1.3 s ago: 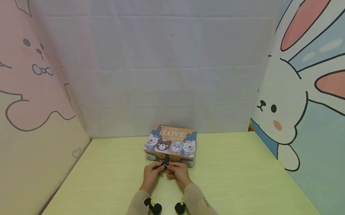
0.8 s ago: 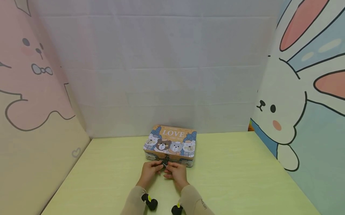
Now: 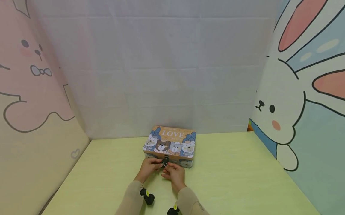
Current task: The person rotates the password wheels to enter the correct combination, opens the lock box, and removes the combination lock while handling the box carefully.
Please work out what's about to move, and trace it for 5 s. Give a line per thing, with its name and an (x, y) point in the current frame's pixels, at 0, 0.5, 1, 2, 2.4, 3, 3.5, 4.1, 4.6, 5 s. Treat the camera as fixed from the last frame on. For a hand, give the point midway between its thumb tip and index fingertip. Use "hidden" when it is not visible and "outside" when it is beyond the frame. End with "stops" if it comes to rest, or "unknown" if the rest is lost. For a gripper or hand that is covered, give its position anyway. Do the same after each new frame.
small black combination padlock: (165, 162) (165, 162) (166, 163) (170, 167) (173, 169) (180, 171) (186, 178) (192, 184) (196, 190) (199, 196)
left hand: (161, 163) (161, 163) (162, 163) (167, 168) (170, 171) (177, 174) (184, 180) (189, 188) (193, 194) (196, 199)
right hand: (165, 165) (165, 166) (165, 167) (171, 170) (174, 171) (182, 172) (188, 177) (194, 183) (198, 189) (201, 195)

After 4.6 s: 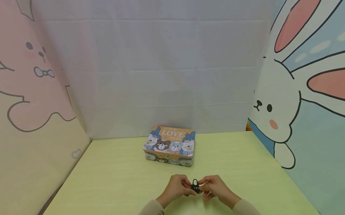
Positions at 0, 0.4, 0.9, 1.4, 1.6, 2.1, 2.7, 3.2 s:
small black combination padlock: (195, 188) (199, 193) (200, 199) (202, 205) stops
left hand: (193, 191) (196, 197) (198, 203) (200, 210) (200, 212) stops
right hand: (197, 186) (201, 192) (202, 199) (203, 204) (204, 205) stops

